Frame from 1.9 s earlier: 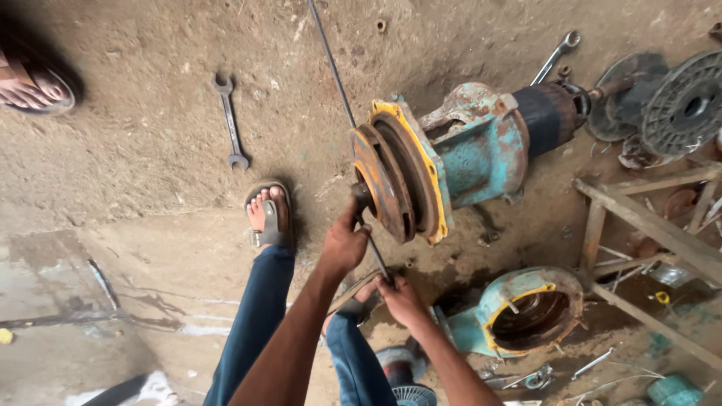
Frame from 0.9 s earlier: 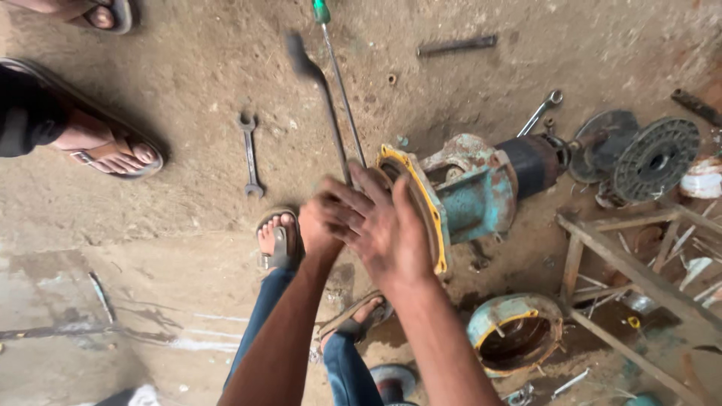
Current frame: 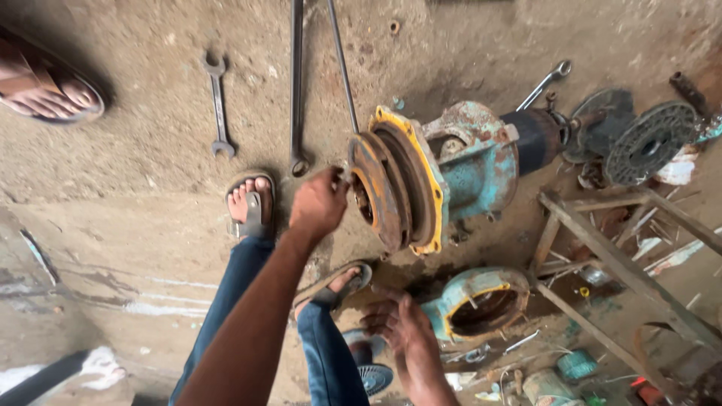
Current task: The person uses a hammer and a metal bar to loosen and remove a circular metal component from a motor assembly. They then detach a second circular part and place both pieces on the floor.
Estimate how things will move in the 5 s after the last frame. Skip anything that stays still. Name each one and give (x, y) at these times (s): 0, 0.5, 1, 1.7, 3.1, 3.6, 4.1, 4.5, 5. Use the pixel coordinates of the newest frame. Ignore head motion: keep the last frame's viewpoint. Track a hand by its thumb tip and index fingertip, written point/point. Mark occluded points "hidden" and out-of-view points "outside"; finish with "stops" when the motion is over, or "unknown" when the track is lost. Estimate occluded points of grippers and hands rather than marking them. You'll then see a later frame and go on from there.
left hand: (343, 184)/(337, 172) (356, 199)/(351, 184) (348, 174)/(349, 192) (327, 186)/(328, 210) (325, 189)/(326, 214) (323, 188)/(327, 214) (302, 184)/(302, 190) (331, 151)/(322, 155) (327, 108)/(324, 102)
right hand: (408, 301)/(381, 293) (407, 322)/(375, 313) (448, 180)/(467, 160) (405, 163)/(411, 154) (399, 170)/(405, 159) (399, 169)/(405, 158) (405, 169)/(412, 160) stops

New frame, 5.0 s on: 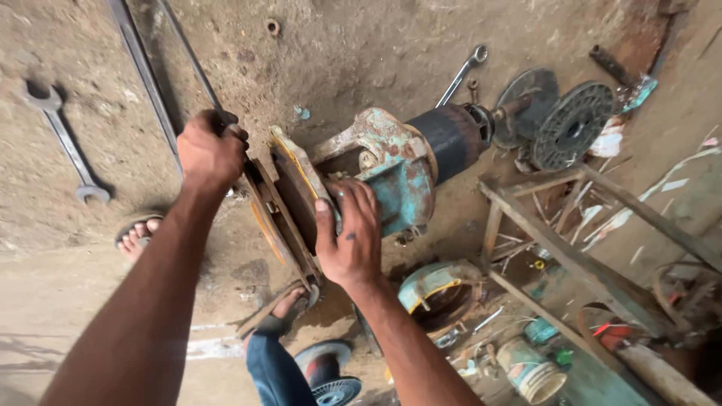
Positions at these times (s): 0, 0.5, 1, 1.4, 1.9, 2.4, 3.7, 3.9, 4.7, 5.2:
long green-handled screwdriver: (186, 47) (196, 106) (210, 196) stops
teal pump motor assembly: (386, 175) (393, 173) (391, 175) (376, 181) (379, 178) (375, 172) (370, 185) (372, 180) (370, 185) (367, 171)
rusty round impeller: (280, 223) (280, 223) (281, 225) (284, 221) (283, 226) (282, 219) (289, 232) (283, 231) (293, 240) (289, 238)
right hand: (321, 201)/(329, 186) (308, 203)/(317, 188) (310, 244)/(324, 217) (272, 275)/(316, 256) (277, 274)/(318, 254) (273, 278)/(314, 266) (305, 274)/(305, 259) (293, 278)/(288, 265) (293, 272)/(290, 265) (273, 259)/(297, 236)

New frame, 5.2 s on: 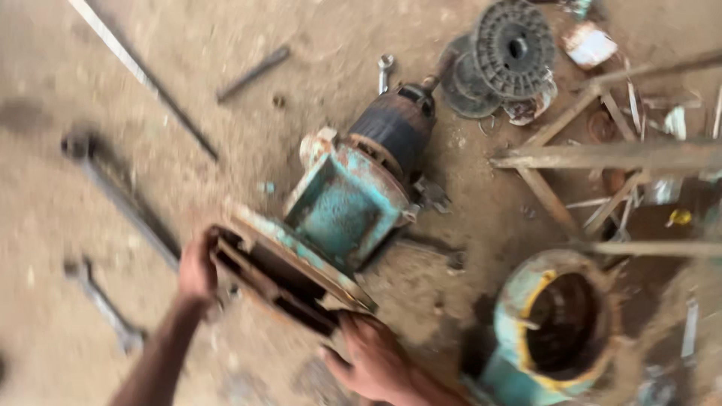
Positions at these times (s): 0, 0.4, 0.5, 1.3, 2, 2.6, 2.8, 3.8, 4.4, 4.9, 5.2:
teal pump motor assembly: (350, 201) (356, 185) (360, 182) (359, 173) (360, 168) (358, 176) (354, 169) (353, 189) stops
rusty round impeller: (274, 284) (302, 251) (305, 249) (311, 243) (314, 242) (326, 254) (322, 250) (326, 267) (328, 259) stops
left hand: (203, 236)/(222, 231) (231, 196)/(244, 193) (235, 196)/(250, 187) (244, 189)/(259, 182) (245, 191)/(257, 192) (256, 209)/(265, 199) (256, 210)/(260, 202) (332, 295)/(308, 281) (330, 297)/(309, 288) (328, 300)/(307, 295) (329, 319)/(303, 308)
right hand: (320, 347)/(337, 312) (334, 303)/(357, 293) (337, 300)/(359, 287) (341, 294)/(354, 275) (350, 292)/(364, 272) (352, 286)/(367, 260) (354, 280)/(370, 263) (368, 291)/(380, 263) (366, 295)/(380, 263) (369, 294)/(383, 263) (372, 297)/(387, 263)

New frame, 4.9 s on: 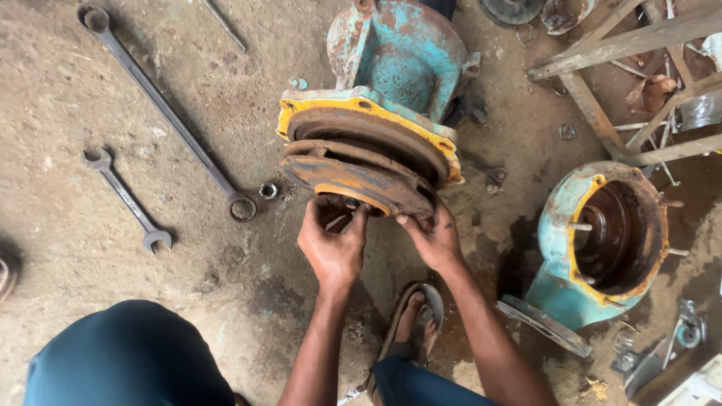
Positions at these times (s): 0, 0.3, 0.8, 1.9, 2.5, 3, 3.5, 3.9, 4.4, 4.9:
rusty round impeller: (359, 180) (361, 181) (364, 176) (369, 168) (369, 177) (362, 174) stops
left hand: (364, 206)/(341, 203) (364, 232)/(336, 220) (346, 170)/(311, 127) (346, 189)/(313, 121) (350, 205)/(317, 118) (346, 201)/(298, 123) (342, 187)/(298, 112) (343, 197)/(299, 119) (339, 184)/(296, 113) (354, 200)/(297, 125)
right hand: (401, 217)/(414, 186) (406, 216)/(419, 183) (391, 203)/(414, 174) (393, 196)/(417, 176) (378, 203)/(413, 169) (376, 204)/(409, 170) (378, 202)/(408, 161) (371, 202)/(406, 168) (374, 197)/(422, 153) (374, 194)/(414, 153)

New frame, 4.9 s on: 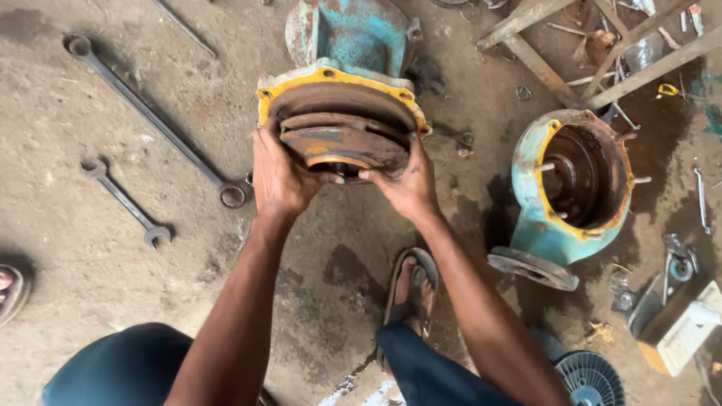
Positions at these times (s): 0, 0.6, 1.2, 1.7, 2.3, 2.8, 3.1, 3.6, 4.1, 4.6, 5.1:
teal pump motor assembly: (355, 39) (352, 63) (323, 116) (321, 109) (351, 49) (355, 42) (355, 50) (350, 48) (349, 53) (353, 48) (353, 46)
rusty round impeller: (342, 149) (338, 166) (315, 214) (311, 214) (339, 152) (347, 153) (347, 155) (344, 155) (346, 157) (345, 156) (343, 151)
left hand: (338, 177)/(274, 113) (320, 191)/(270, 147) (239, 224)/(203, 215) (223, 221)/(210, 218) (304, 183)/(270, 135) (313, 169)/(282, 114) (314, 177)/(283, 132) (312, 178)/(275, 126) (309, 174)/(278, 124) (308, 178)/(281, 128) (305, 173)/(277, 116)
right hand: (356, 170)/(387, 127) (360, 207)/(394, 165) (348, 235)/(378, 200) (349, 232)/(373, 202) (348, 188)/(383, 146) (357, 182)/(386, 145) (361, 183)/(388, 148) (355, 186)/(384, 147) (349, 186)/(379, 147) (357, 190)/(384, 155) (355, 186)/(385, 146)

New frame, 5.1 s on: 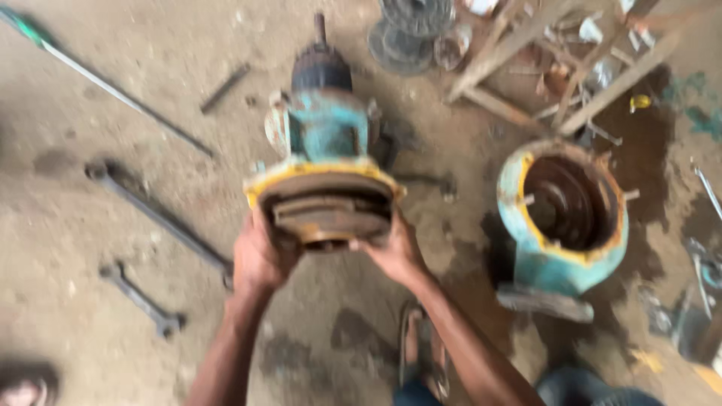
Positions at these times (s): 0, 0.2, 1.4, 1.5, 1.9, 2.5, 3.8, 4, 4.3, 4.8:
short metal chisel bar: (224, 88) (224, 88) (224, 88) (224, 88) (219, 103) (286, 162) (339, 165) (335, 162) (326, 177) (342, 191)
left hand: (303, 245)/(271, 199) (306, 255)/(273, 206) (195, 141)/(159, 108) (198, 149)/(170, 121) (210, 126)/(197, 122) (293, 188)/(278, 164) (368, 166)/(348, 173) (368, 168)/(354, 170) (350, 182)/(341, 183) (346, 192)/(340, 196)
right hand: (353, 248)/(375, 205) (353, 250)/(377, 208) (315, 239)/(321, 213) (318, 236)/(319, 221) (326, 237)/(328, 209) (366, 173)/(353, 159) (429, 162)/(418, 164) (429, 163)/(419, 166) (404, 169)/(409, 176) (384, 164)/(404, 160)

